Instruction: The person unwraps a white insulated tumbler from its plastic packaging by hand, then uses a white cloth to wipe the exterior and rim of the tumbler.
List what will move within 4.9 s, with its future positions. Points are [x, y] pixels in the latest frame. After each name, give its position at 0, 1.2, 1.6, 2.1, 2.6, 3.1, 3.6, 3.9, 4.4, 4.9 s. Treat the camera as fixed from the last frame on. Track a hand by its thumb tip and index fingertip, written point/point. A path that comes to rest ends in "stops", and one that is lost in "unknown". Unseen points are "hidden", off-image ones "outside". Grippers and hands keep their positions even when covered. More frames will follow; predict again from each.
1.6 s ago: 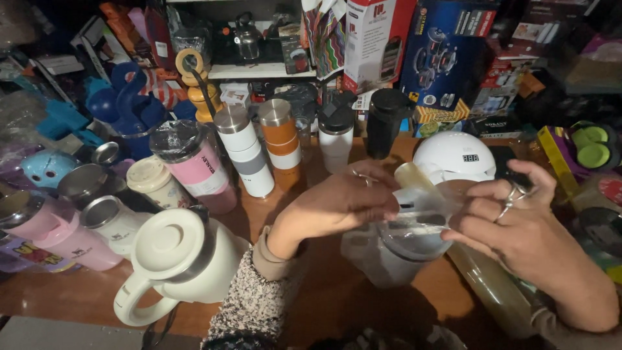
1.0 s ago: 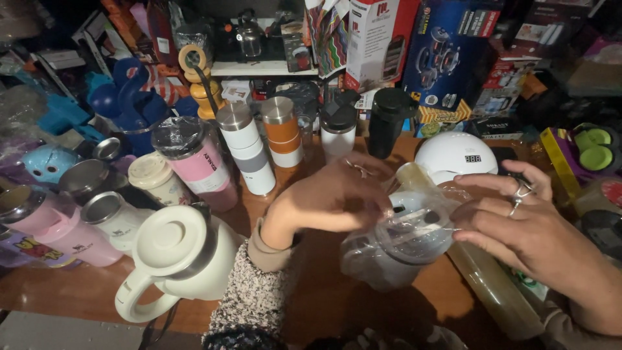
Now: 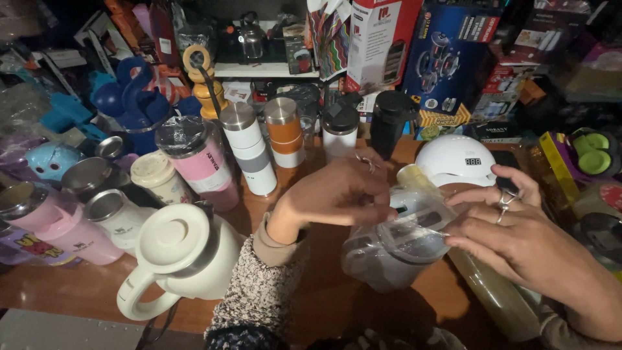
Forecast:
white handled tumbler in clear plastic wrap: [403, 240] [409, 243] [411, 241] [412, 240] [415, 239] [413, 250] [412, 240] stops
left hand: [389, 217]/[373, 220] [412, 206]/[425, 201] [412, 234]/[417, 232] [397, 233]/[398, 228] [403, 224]/[393, 221] [401, 220]/[393, 216] [395, 217]/[389, 212] [393, 193]/[396, 189] [404, 201]/[392, 176] [386, 188]/[395, 171]
right hand: [456, 250]/[451, 241] [478, 235]/[468, 224] [477, 233]/[468, 222] [478, 235]/[470, 225] [488, 234]/[479, 227] [490, 240]/[489, 233] [487, 243]/[476, 230] [484, 244]/[474, 232] [439, 201]/[450, 176] [434, 184]/[438, 186]

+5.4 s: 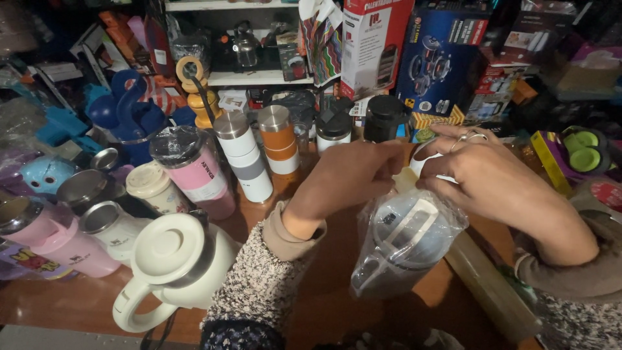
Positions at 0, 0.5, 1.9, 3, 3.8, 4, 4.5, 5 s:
left hand: [386, 187]/[391, 169] [386, 185]/[399, 164] [387, 187]/[393, 173] [394, 206]/[388, 169] [382, 195]/[393, 182] [387, 206]/[392, 192] [393, 207]/[398, 201] [392, 188]/[399, 181]
right hand: [433, 186]/[435, 182] [444, 212]/[428, 195] [437, 215]/[422, 197] [407, 189]/[408, 182] [401, 193]/[409, 189] [404, 191]/[405, 187] [440, 185]/[433, 164] [439, 168]/[430, 151]

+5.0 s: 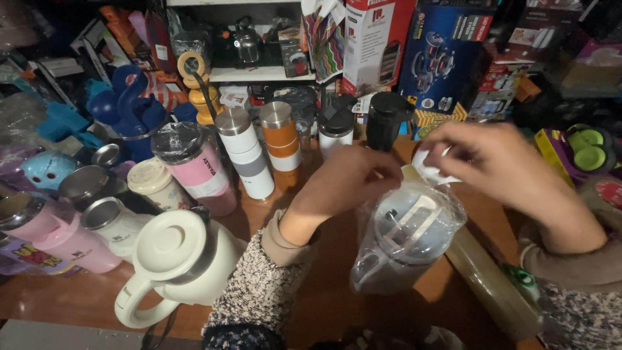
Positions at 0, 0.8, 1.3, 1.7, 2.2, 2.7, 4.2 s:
white handled tumbler in clear plastic wrap: [407, 238] [399, 248] [399, 252] stops
left hand: [392, 185]/[399, 179] [349, 230]/[386, 202] [365, 262]/[403, 202] [388, 267]/[403, 209] [391, 274]/[410, 227] [394, 280]/[405, 213] [398, 281]/[411, 237]
right hand: [439, 166]/[430, 149] [447, 269]/[451, 246] [431, 299]/[439, 231] [421, 287]/[422, 231] [412, 295]/[409, 250] [422, 262]/[438, 216] [406, 296]/[436, 212]

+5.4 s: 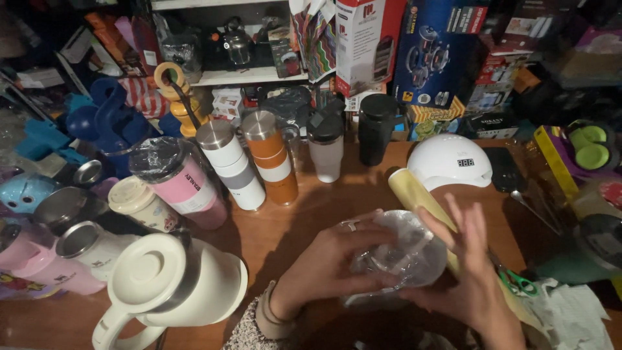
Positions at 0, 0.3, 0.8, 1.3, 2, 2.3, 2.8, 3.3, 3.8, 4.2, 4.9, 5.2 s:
left hand: [390, 287]/[396, 246] [389, 286]/[397, 243] [385, 262]/[396, 254] [384, 251]/[387, 257] [383, 256]/[389, 252] [382, 256]/[386, 249] [379, 261]/[388, 249] [375, 262]/[382, 253] [378, 264]/[386, 255] [379, 263]/[388, 254] [386, 259]/[384, 254] [392, 261]/[385, 258]
right hand: [410, 288]/[456, 200] [412, 290]/[442, 239] [418, 273]/[455, 205] [415, 264]/[421, 232] [411, 258]/[413, 248] [432, 240]/[441, 229] [438, 299]/[436, 265] [422, 306]/[407, 260] [420, 293]/[406, 240] [416, 294]/[409, 260] [418, 296]/[409, 269] [418, 295]/[405, 271]

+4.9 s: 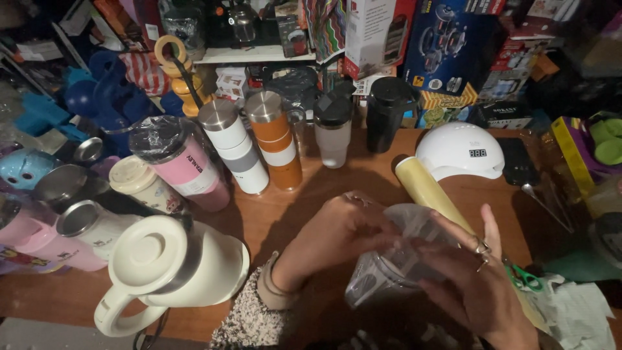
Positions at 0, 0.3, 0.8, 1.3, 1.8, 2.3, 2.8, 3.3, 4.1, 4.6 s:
white handled tumbler in clear plastic wrap: [399, 256] [400, 256] [402, 258] [403, 259] [406, 261] [405, 265] stops
left hand: [397, 247]/[395, 242] [403, 249]/[396, 246] [404, 251]/[401, 248] [412, 248]/[428, 219] [414, 247]/[413, 223] [410, 244]/[400, 221] [411, 239]/[403, 222] [403, 288]/[404, 269] [391, 318]/[401, 236] [401, 318]/[398, 249]
right hand: [425, 286]/[418, 258] [425, 285]/[414, 260] [427, 289]/[418, 261] [419, 299]/[405, 261] [408, 300]/[407, 260] [406, 304]/[417, 261] [405, 304]/[412, 250] [402, 309]/[407, 276] [408, 316]/[408, 271] [409, 319]/[407, 271]

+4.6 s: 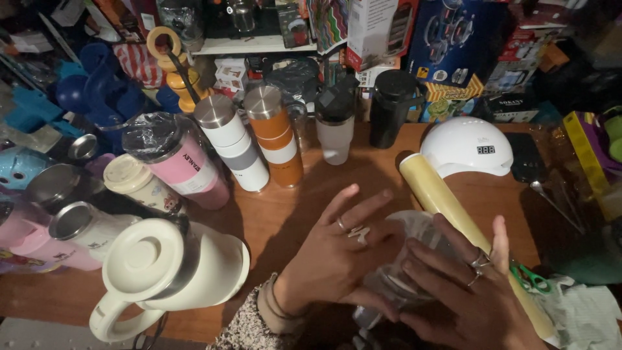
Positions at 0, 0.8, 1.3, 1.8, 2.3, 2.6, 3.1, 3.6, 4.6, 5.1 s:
white handled tumbler in clear plastic wrap: [405, 265] [412, 260] [411, 258] [408, 258] [405, 258] [402, 258] [405, 264] [407, 272] [418, 256] [401, 232]
left hand: [399, 320]/[397, 249] [423, 302]/[412, 258] [417, 287]/[409, 255] [416, 289]/[402, 266] [400, 275]/[403, 260] [375, 264]/[392, 242] [399, 268]/[409, 248] [414, 264]/[423, 228] [424, 287]/[430, 234] [412, 245]/[404, 192]
right hand: [408, 319]/[406, 270] [420, 321]/[424, 250] [413, 306]/[427, 221] [397, 306]/[416, 231] [419, 289]/[414, 246] [431, 283]/[415, 258] [420, 280]/[406, 250] [429, 281]/[423, 254] [437, 280]/[443, 240] [470, 227]/[457, 180]

